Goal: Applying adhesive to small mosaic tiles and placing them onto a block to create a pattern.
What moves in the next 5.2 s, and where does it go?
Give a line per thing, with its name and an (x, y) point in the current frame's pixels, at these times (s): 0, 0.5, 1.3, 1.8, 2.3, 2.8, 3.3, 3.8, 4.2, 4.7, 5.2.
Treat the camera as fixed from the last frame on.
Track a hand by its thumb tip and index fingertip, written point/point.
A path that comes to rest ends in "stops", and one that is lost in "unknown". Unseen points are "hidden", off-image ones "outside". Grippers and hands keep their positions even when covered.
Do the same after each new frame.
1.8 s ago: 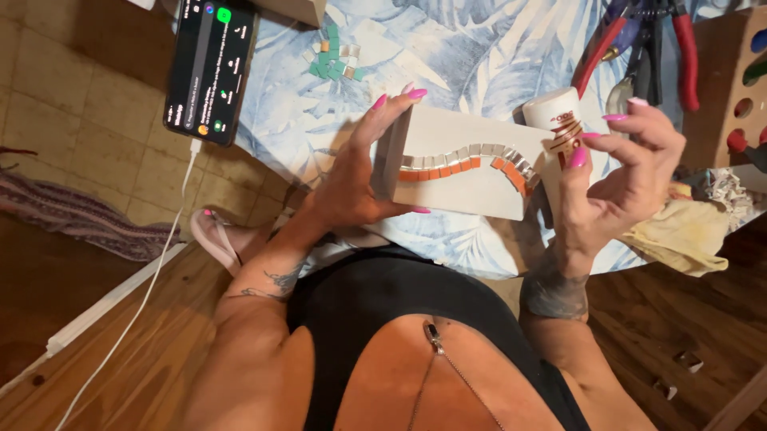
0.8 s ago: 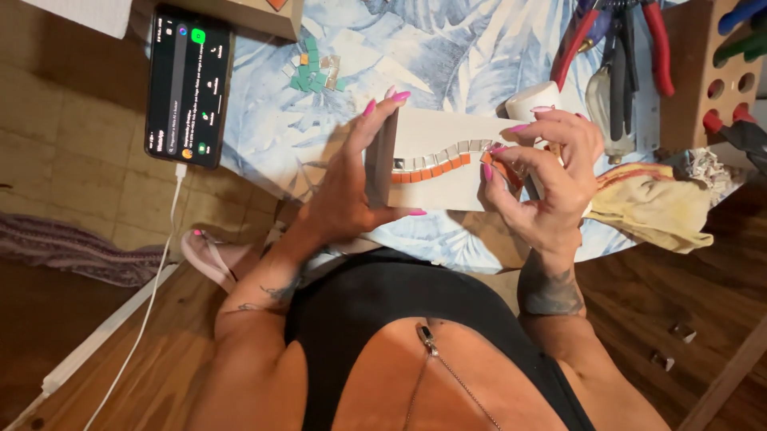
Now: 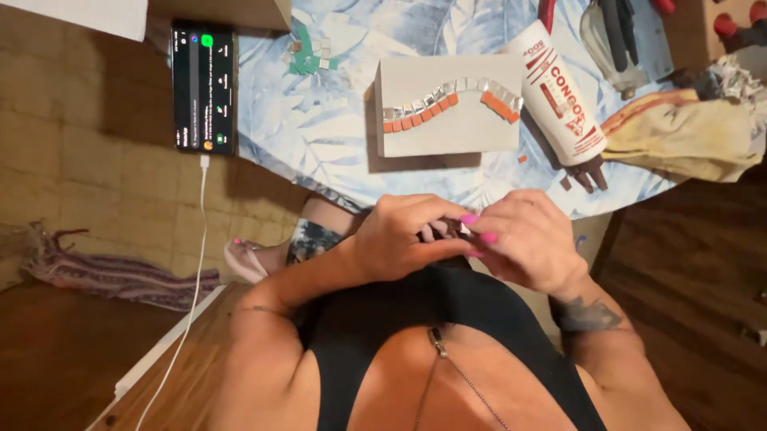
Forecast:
white glue bottle with red lettering: (560, 102) (560, 102) (688, 177) (673, 209) (670, 218) (670, 232) (691, 171) (584, 75) (588, 70) stops
small orange mosaic tile: (465, 229) (462, 237) (491, 224) (494, 220) (494, 221) (499, 224) (497, 229) (486, 229) (491, 225) (487, 226) (509, 136)
left hand: (473, 249)/(472, 219) (459, 246)/(460, 237) (490, 231)/(484, 220) (496, 226)/(487, 218) (492, 223)/(487, 218) (493, 226)/(488, 220) (499, 240)/(485, 231) (489, 252)/(487, 239) (484, 227)/(491, 223) (480, 234)/(487, 224) (415, 243)/(438, 209)
right hand: (469, 235)/(476, 238) (540, 194)/(558, 171) (661, 214)/(702, 138) (636, 249)/(695, 198) (632, 255)/(684, 212) (630, 261)/(698, 229) (630, 207)/(739, 199) (587, 115)/(647, 78) (500, 237)/(500, 230) (496, 235)/(496, 227) (506, 138)/(515, 125)

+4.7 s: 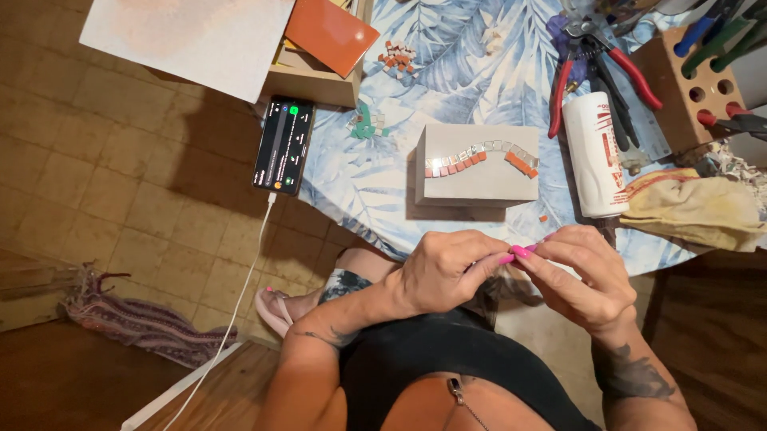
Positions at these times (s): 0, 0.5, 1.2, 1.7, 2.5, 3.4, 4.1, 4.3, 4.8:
small orange mosaic tile: (512, 256) (528, 183) (487, 148) stops
left hand: (506, 258)/(512, 250) (451, 255)/(469, 235) (404, 195)/(386, 142) (396, 188)/(385, 140) (392, 186)/(390, 140) stops
right hand: (519, 257)/(519, 248) (526, 184)/(533, 172) (495, 143)/(490, 144) (489, 152)/(496, 146) (480, 151)/(491, 147) (480, 150)/(492, 145) (484, 154)/(493, 148) (488, 156)/(494, 151) (483, 150)/(492, 146)

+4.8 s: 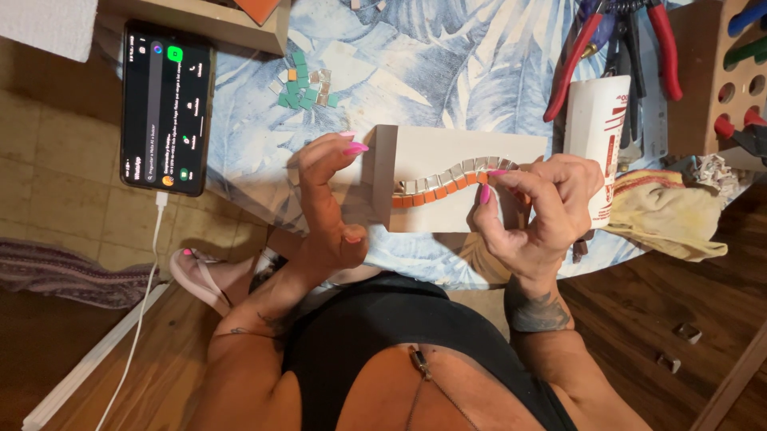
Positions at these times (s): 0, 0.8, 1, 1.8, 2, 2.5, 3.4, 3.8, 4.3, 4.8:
small orange mosaic tile: hidden hidden hidden hidden hidden hidden hidden (506, 183) (506, 182) (504, 208)
left hand: (355, 251)/(356, 153) (357, 245)/(357, 153) (358, 246)/(356, 151) (360, 245)/(357, 153) (360, 246)/(357, 154) (358, 245)/(359, 152) (359, 246)/(357, 155) (351, 235)/(356, 155) (358, 239)/(354, 159) (354, 250)/(353, 164)
right hand: (483, 180)/(497, 177) (484, 180)/(497, 175) (484, 178)/(498, 175) (482, 177)/(497, 174) (482, 178)/(498, 175) (488, 186)/(490, 189) (487, 186)/(489, 186) (557, 189)/(564, 186) (505, 191)/(526, 184) (501, 206)/(523, 208)

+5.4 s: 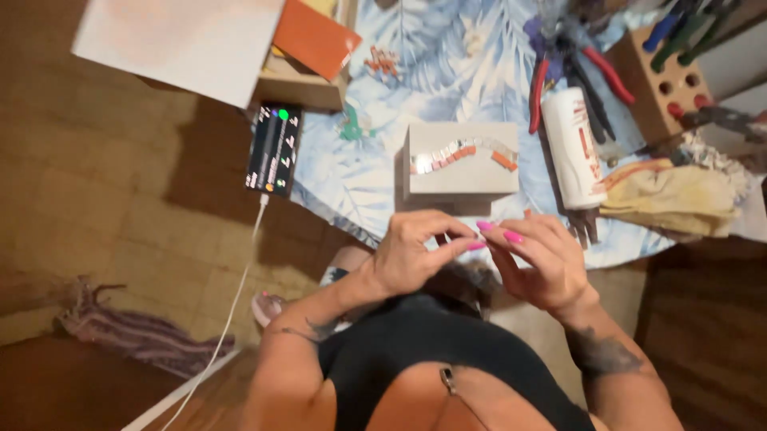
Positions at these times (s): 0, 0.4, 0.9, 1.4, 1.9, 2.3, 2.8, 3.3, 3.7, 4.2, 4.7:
white glue bottle with red lettering: (573, 150) (573, 150) (572, 147) (685, 102) (691, 162) (685, 163) (685, 174) (572, 135) (553, 146) stops
small orange mosaic tile: (482, 236) (491, 255) (480, 242) (495, 221) (505, 199) (503, 198) (505, 197) (492, 208) (494, 214) (501, 214) (516, 207)
left hand: (479, 240)/(476, 233) (494, 258)/(497, 248) (478, 250)/(478, 237) (500, 231)/(489, 215) (503, 206)/(499, 192) (508, 204)/(500, 188) (507, 204)/(497, 195) (496, 223)/(489, 210) (492, 222)/(488, 213) (496, 217)/(499, 219) (489, 222)/(495, 211)
right hand: (479, 235)/(500, 236) (495, 253)/(506, 259) (556, 177)/(602, 172) (662, 160)/(631, 134) (671, 195)/(650, 126) (641, 190)/(719, 137) (633, 197)/(705, 142) (554, 180)/(584, 138) (538, 196)/(552, 180) (503, 215)/(505, 219) (522, 200)/(519, 206)

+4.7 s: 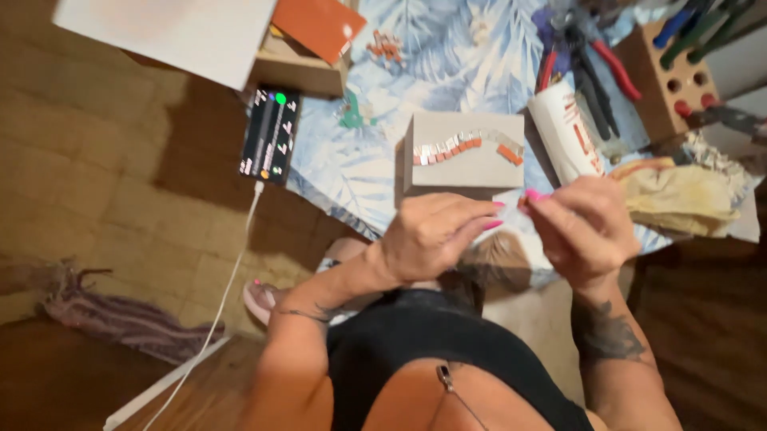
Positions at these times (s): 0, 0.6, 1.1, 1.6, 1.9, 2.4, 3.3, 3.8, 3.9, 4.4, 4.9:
small orange mosaic tile: (524, 204) (490, 145) (485, 143) (483, 136) (483, 137) (481, 138) stops
left hand: (495, 219)/(503, 208) (385, 168)/(378, 124) (389, 156)/(384, 119) (383, 153)/(383, 118) stops
right hand: (530, 197)/(527, 203) (492, 144)/(495, 136) (488, 140)/(490, 134) (481, 135)/(494, 122) (480, 135)/(491, 129) (481, 134)/(490, 128) (480, 138)/(493, 129) (486, 144)/(487, 142) stops

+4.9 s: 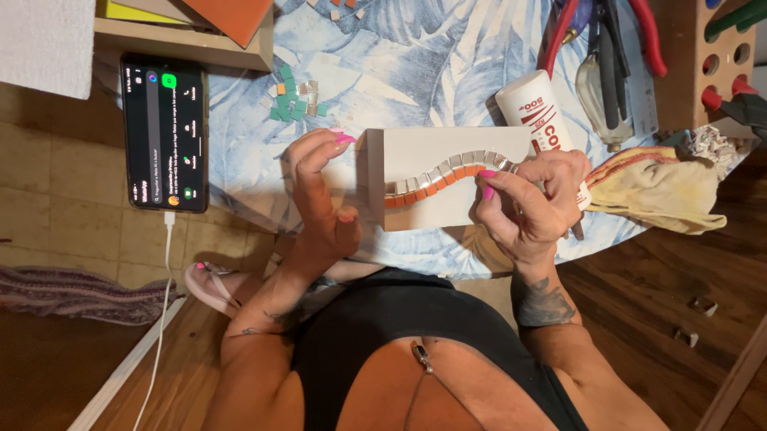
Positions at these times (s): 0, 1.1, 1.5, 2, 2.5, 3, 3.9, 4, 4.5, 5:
white glue bottle with red lettering: (543, 136) (543, 136) (543, 136) (543, 136) (543, 136) (543, 136) (685, 286) (684, 293) (680, 298) (678, 314)
small orange mosaic tile: hidden (502, 179) (500, 182) (529, 224) (477, 338) (480, 331) (503, 323) stops
left hand: (349, 226)/(345, 146) (353, 231)/(345, 145) (352, 229)/(345, 147) (355, 311)/(337, 236) (475, 342)/(478, 329) (482, 347)/(478, 333) (507, 331)/(497, 329) (504, 330)/(494, 325) (506, 328)/(488, 326) (508, 328)/(494, 321)
right hand: (485, 180)/(489, 176) (517, 186)/(536, 173) (499, 185)/(512, 179) (518, 224)/(545, 228) (474, 336)/(503, 367) (586, 236)/(620, 219) (698, 363)/(699, 271) (685, 365)/(701, 279) (672, 370)/(699, 286) (665, 371)/(716, 313)

